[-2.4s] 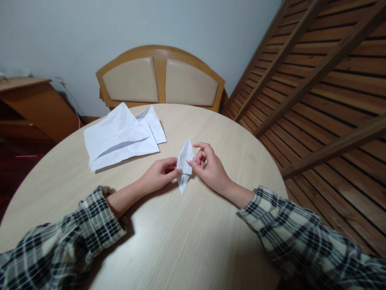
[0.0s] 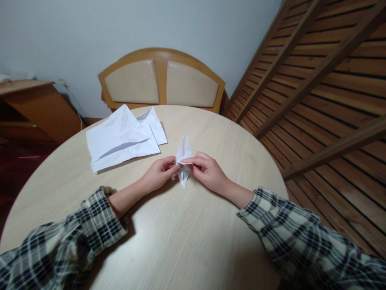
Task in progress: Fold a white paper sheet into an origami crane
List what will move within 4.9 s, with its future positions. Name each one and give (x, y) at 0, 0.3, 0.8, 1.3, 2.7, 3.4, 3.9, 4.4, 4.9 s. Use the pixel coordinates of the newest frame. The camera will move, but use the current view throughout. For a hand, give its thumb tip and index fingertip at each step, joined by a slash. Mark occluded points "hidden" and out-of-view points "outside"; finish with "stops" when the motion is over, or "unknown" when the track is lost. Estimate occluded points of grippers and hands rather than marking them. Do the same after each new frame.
white origami crane: (184, 162) (184, 162) (183, 163) (181, 160) (183, 167) (184, 168) (185, 167) (187, 166) (189, 173)
left hand: (183, 167)/(182, 170) (183, 167)/(183, 169) (182, 166)/(182, 168) (177, 165)/(181, 165) (184, 167)/(179, 176) (184, 167)/(179, 177) (185, 167)/(181, 172) (184, 167)/(178, 172) (186, 173)/(179, 179)
right hand: (191, 165)/(180, 164) (192, 166)/(180, 165) (193, 166)/(180, 167) (193, 166)/(183, 171) (186, 162)/(190, 160) (183, 166)/(184, 169) (185, 165)/(186, 169) (188, 162)/(190, 168) (186, 162)/(190, 168)

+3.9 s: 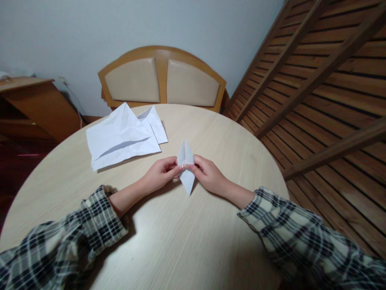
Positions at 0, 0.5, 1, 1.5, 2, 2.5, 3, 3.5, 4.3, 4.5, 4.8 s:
white origami crane: (186, 167) (188, 165) (190, 172) (192, 179) (194, 188) (193, 190) (195, 191) (195, 191) (194, 190) (195, 192) (195, 193)
left hand: (186, 167)/(182, 172) (185, 166)/(179, 172) (187, 172)/(180, 179) (190, 182)/(178, 185) (179, 161)/(182, 162) (179, 165)/(182, 163) (183, 168)/(181, 165) (182, 168)/(179, 165) (182, 165)/(178, 166) (183, 167)/(180, 167) (183, 168)/(183, 170)
right hand: (186, 165)/(187, 169) (189, 161)/(191, 168) (187, 162)/(191, 168) (185, 159)/(189, 167) (182, 166)/(178, 174) (180, 168)/(176, 178) (180, 170)/(184, 180) (180, 170)/(184, 180) (179, 167)/(183, 175) (180, 164)/(186, 174) (180, 163)/(186, 174)

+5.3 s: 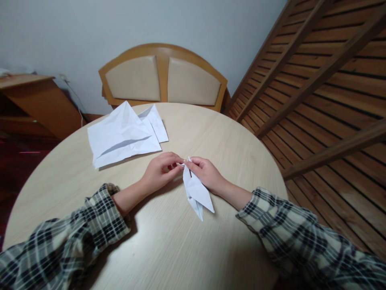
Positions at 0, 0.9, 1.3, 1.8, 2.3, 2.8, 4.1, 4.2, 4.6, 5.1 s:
white origami crane: (195, 188) (196, 188) (196, 189) (195, 191) (195, 191) (195, 190) (190, 172) (187, 167) (186, 168) (188, 160)
left hand: (183, 165)/(186, 165) (183, 165)/(180, 172) (184, 166)/(181, 173) (187, 167)/(183, 175) (187, 168)/(183, 175) (185, 166)/(182, 174) (183, 163)/(180, 169) (180, 159)/(178, 165) (177, 157)/(176, 161) (180, 161)/(179, 172)
right hand: (182, 161)/(187, 171) (184, 160)/(190, 170) (182, 164)/(192, 171) (183, 165)/(190, 173) (184, 165)/(190, 173) (184, 163)/(191, 172) (191, 155)/(189, 163) (189, 156)/(188, 161) (187, 159)/(189, 164) (193, 153)/(196, 154)

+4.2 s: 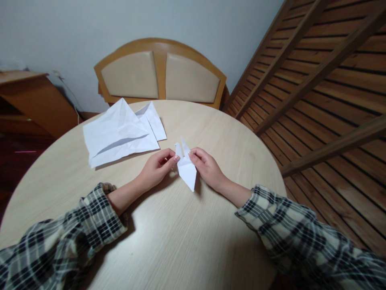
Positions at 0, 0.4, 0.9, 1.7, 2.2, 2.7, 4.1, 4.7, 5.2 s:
white origami crane: (186, 166) (185, 167) (187, 158) (178, 159) (178, 163) (179, 165) (186, 179) (187, 174) (187, 169)
left hand: (179, 158)/(177, 163) (176, 156)/(174, 160) (179, 160)/(177, 170) (174, 154)/(172, 162) (175, 156)/(174, 165) (175, 162)/(172, 169) (183, 172)/(176, 179) (182, 166)/(176, 176) (180, 161)/(175, 171)
right hand: (188, 154)/(186, 159) (185, 157)/(188, 162) (192, 151)/(195, 153) (193, 151)/(192, 150) (187, 155)/(183, 158) (183, 163)/(190, 166) (190, 178)/(199, 178) (192, 174)/(202, 174) (193, 168)/(200, 171)

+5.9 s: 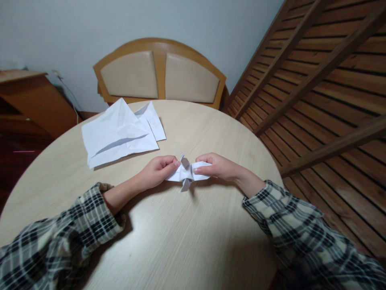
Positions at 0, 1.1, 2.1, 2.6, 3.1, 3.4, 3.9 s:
white origami crane: (186, 172) (182, 153) (183, 147) (200, 123) (217, 126) stops
left hand: (180, 165)/(175, 174) (171, 151)/(167, 159) (159, 146)/(163, 146) (157, 144)/(161, 141) (158, 145)/(161, 142) stops
right hand: (192, 173)/(199, 173) (195, 150)/(199, 158) (201, 147)/(199, 149) (216, 134)/(214, 133) (224, 135)/(228, 130) (219, 134)/(220, 134) (217, 140)/(216, 136)

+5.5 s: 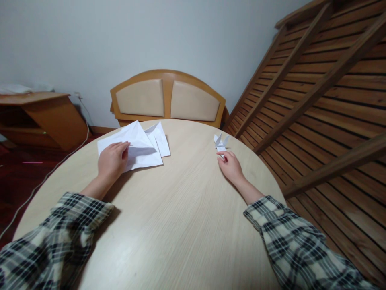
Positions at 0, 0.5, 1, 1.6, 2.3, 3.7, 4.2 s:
creased white paper sheet: (128, 142) (134, 125) (179, 161) (181, 168) (185, 175) (186, 166) (185, 164)
left hand: (128, 148)/(132, 145) (121, 139)/(121, 130) (172, 176)/(182, 169) (181, 189)/(191, 183) (163, 171)/(172, 167) (161, 174)/(163, 173) (162, 172)/(155, 176)
right hand: (219, 158)/(216, 154) (219, 157)/(216, 154) (209, 166)/(208, 150) (207, 170)/(199, 165) (210, 171)/(202, 172) (207, 171)/(206, 173) (206, 169)/(215, 175)

